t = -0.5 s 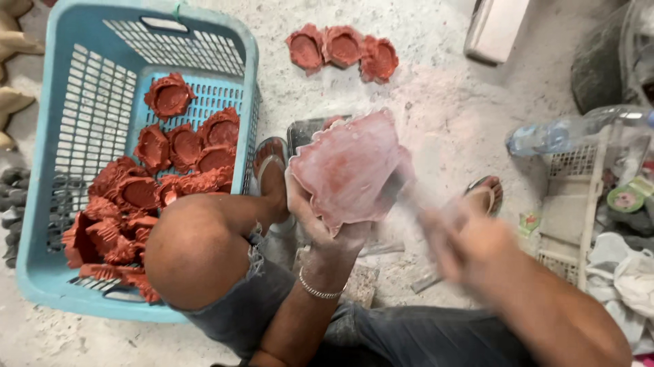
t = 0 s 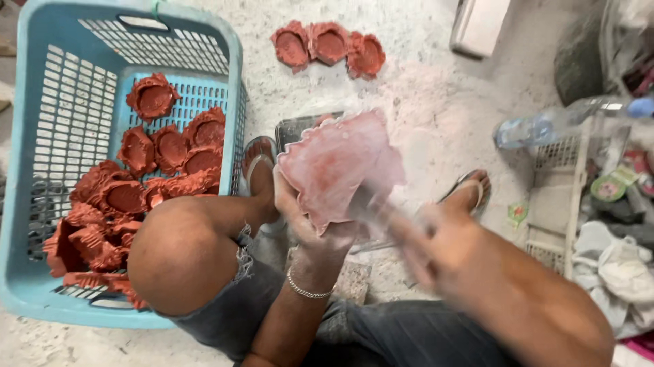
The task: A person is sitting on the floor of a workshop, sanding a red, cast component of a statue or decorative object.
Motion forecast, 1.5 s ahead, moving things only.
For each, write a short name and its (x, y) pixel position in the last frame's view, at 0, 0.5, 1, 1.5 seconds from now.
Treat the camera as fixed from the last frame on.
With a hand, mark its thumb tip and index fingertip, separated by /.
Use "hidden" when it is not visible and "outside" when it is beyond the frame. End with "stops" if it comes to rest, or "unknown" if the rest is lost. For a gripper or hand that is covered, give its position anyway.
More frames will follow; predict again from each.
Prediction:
flat metal file: (380, 212) (380, 215) (381, 211) (418, 193)
left hand: (279, 159)/(321, 121) (378, 231)/(321, 147) (299, 180)/(317, 138) (360, 206)/(304, 159)
right hand: (444, 227)/(442, 216) (409, 236)/(381, 202) (401, 236)/(383, 214) (427, 216)/(416, 183)

